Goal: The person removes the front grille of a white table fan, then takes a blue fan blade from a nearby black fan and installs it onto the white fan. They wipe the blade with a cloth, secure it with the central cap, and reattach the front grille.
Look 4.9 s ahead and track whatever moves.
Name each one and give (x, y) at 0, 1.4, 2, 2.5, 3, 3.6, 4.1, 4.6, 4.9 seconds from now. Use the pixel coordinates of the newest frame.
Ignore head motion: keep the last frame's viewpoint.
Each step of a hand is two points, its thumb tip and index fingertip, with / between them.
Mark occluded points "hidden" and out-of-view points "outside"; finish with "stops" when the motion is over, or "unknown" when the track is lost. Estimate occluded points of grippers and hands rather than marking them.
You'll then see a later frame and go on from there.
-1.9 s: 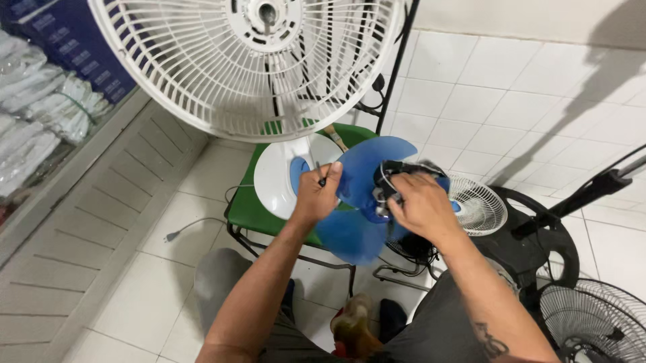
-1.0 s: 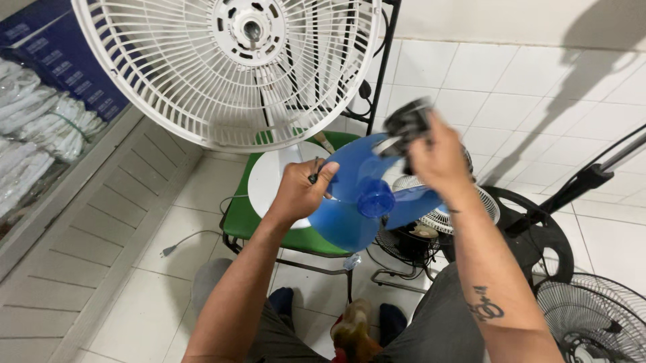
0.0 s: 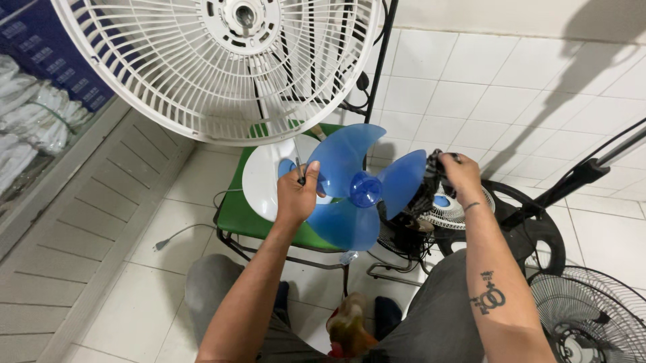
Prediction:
blue three-blade fan propeller: (363, 190) (347, 159) (269, 81) (244, 26) (252, 26) (253, 27) (250, 27) (245, 27) (240, 26)
black checkered cloth: (429, 184) (412, 197) (385, 218) stops
black-handled screwdriver: (301, 176) (258, 180) (173, 170) (140, 126) (99, 148) (162, 124) (160, 128) hidden hidden
small white blade cap: hidden (436, 165) (410, 120) hidden hidden hidden hidden hidden hidden
left hand: (317, 163)/(323, 179) (270, 158)/(290, 167) (166, 137)/(205, 145) (130, 91)/(175, 100) (110, 104)/(83, 100) (190, 117)/(177, 105) (187, 123)/(181, 106) (187, 119)/(182, 114) (183, 120)/(177, 112)
right hand: (444, 157)/(442, 160) (426, 164)/(433, 162) (406, 114)/(403, 103) (264, 50)/(292, 20) (262, 48)/(287, 47) (261, 43)/(291, 44) (247, 45)/(274, 73) outside outside

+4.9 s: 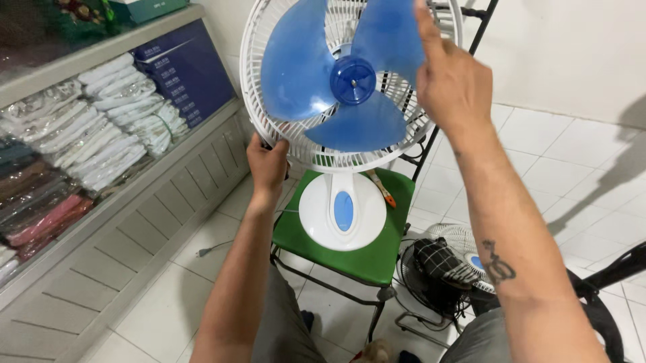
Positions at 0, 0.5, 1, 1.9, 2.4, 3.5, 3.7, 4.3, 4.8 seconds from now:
black-handled screwdriver: hidden hidden (278, 117) (294, 41) (274, 107) (325, 184) (303, 176) (273, 134) (271, 135)
paintbrush with orange-tipped handle: (382, 189) (382, 189) (382, 189) (382, 189) (382, 189) (382, 189) (421, 172) (400, 98) (420, 92)
left hand: (284, 141)/(281, 134) (287, 141)/(283, 134) (296, 97)/(271, 68) (333, 39)/(326, 33) (314, 105)/(307, 98) (347, 172)/(343, 163) (322, 162)/(313, 151) (285, 111)/(295, 125) (280, 113)/(288, 130)
right hand: (432, 65)/(419, 4) (409, 115)/(411, 69) (396, 105)/(395, 92) (404, 102)/(399, 91) (402, 105)/(399, 91) (390, 198)/(398, 198) (427, 187)/(435, 188) (423, 112)/(421, 103) (437, 109)/(436, 100)

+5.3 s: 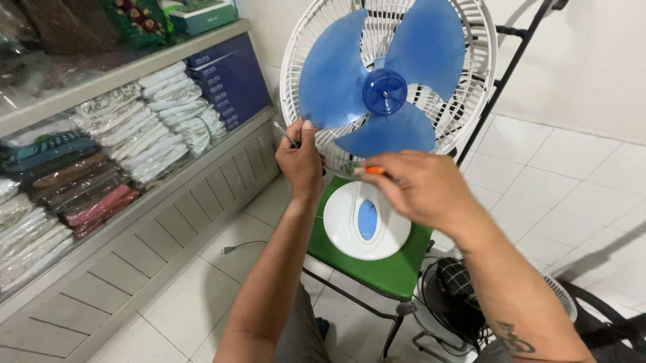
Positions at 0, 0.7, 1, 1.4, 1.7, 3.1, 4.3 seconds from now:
blue three-blade fan propeller: (384, 92) (388, 90) (383, 91) (383, 91) (383, 91) (393, 82) (394, 85)
black-handled screwdriver: (292, 141) (301, 149) (323, 184) (325, 200) (340, 197) (295, 144) (296, 148)
paintbrush with orange-tipped handle: (365, 170) (534, 155) (434, 195) (412, 199) (417, 204) stops
small white blade cap: hidden hidden hidden hidden (455, 198) (392, 91) (393, 93)
left hand: (305, 123)/(309, 118) (318, 135)/(317, 127) (339, 170)/(339, 166) (340, 188)/(341, 184) (357, 183)/(358, 178) (307, 129)/(294, 106) (309, 134)/(296, 114)
right hand: (369, 178)/(368, 168) (557, 179)/(553, 179) (458, 202)/(451, 205) (424, 211)/(433, 214) (448, 200)/(448, 191) (374, 96)/(404, 106) (384, 101)/(399, 88)

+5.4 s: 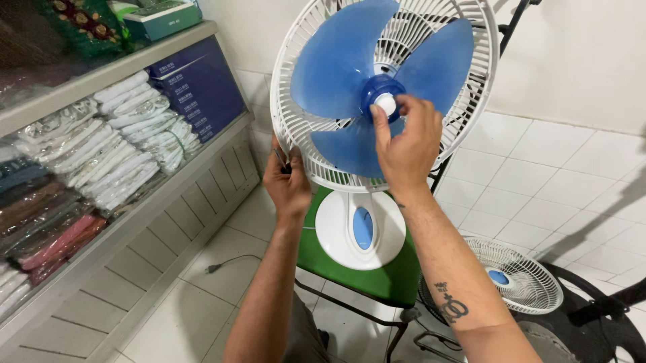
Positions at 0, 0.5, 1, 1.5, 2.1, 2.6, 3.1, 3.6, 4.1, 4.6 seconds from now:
blue three-blade fan propeller: (381, 93) (375, 92) (375, 89) (374, 89) (371, 85) (373, 87) (368, 89) (379, 93) stops
black-handled screwdriver: (285, 165) (285, 164) (282, 159) (309, 125) (318, 108) (315, 122) (316, 124) (327, 129) (327, 132) (330, 135)
small white blade cap: (385, 104) (382, 99) (378, 98) (377, 99) (380, 95) (384, 98) (374, 96) (387, 102) stops
left hand: (296, 149)/(280, 126) (295, 148)/(280, 125) (293, 145)/(284, 125) (330, 102)/(295, 79) (340, 87)/(328, 80) (337, 112)/(339, 116) (335, 112)/(333, 112) (344, 117)/(343, 116) (343, 119)/(342, 119) (348, 120)/(349, 120)
right hand: (377, 110)/(398, 98) (379, 117)/(381, 95) (375, 110)/(384, 90) (374, 112)/(384, 90) (369, 99)/(391, 93) (373, 91)/(390, 90) (368, 106)/(375, 92) (373, 105)/(391, 96) (374, 110)/(393, 99) (383, 110)/(398, 92)

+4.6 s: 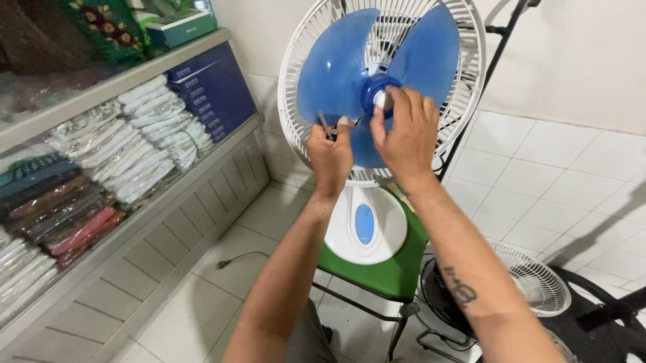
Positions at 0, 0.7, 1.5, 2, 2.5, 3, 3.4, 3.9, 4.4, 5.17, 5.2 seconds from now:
black-handled screwdriver: (328, 132) (323, 135) (323, 138) (292, 153) (290, 155) (287, 158) (310, 144) (344, 125) (382, 103) (376, 118) (376, 118)
left hand: (345, 117)/(346, 117) (338, 120)/(338, 123) (340, 125)/(340, 129) (308, 145)/(303, 134) (306, 146)/(302, 137) (301, 146)/(288, 132) (368, 147)/(340, 104) (376, 117)/(397, 92) (387, 102)/(371, 86) (380, 107)/(378, 91) (384, 105)/(375, 90)
right hand: (378, 107)/(391, 90) (386, 125)/(382, 112) (368, 112)/(383, 88) (372, 104)/(383, 87) (373, 111)/(370, 93) (367, 111)/(389, 98) (376, 108)/(382, 88) (418, 83)/(424, 53) (406, 107)/(411, 101) (401, 119)/(402, 116) (400, 119)/(402, 116)

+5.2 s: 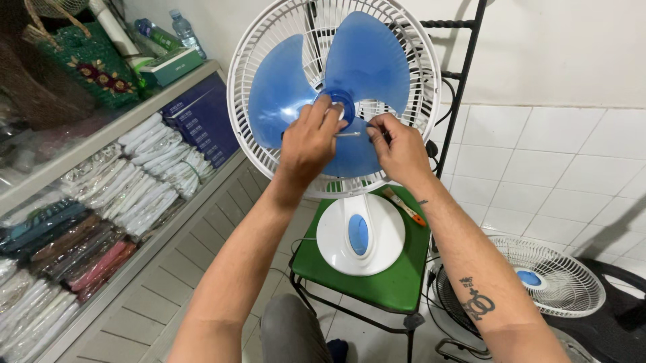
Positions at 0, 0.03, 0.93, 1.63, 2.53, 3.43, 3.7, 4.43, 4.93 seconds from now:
blue three-blade fan propeller: (336, 103) (336, 102) (337, 104) (335, 104) (331, 110) stops
black-handled screwdriver: (341, 134) (341, 134) (338, 141) (333, 138) (338, 136) (332, 153) (311, 186) (338, 152) (285, 117)
small white blade cap: (337, 110) (336, 110) (335, 111) (335, 109) hidden (331, 123) (331, 123) (326, 118) hidden
left hand: (344, 123)/(337, 108) (348, 121)/(335, 108) (331, 126)/(344, 105) (333, 126)/(337, 108) (343, 127)/(320, 120) (334, 139)/(312, 137) (313, 166)/(297, 175) (337, 142)/(331, 113) (332, 125)/(325, 115)
right hand: (369, 131)/(370, 127) (368, 131)/(370, 127) (367, 133)/(369, 131) (367, 132)/(369, 131) (365, 138)/(366, 137) (365, 91)/(331, 55) (386, 204)/(389, 202) (362, 110)/(358, 58) (363, 78)/(350, 55)

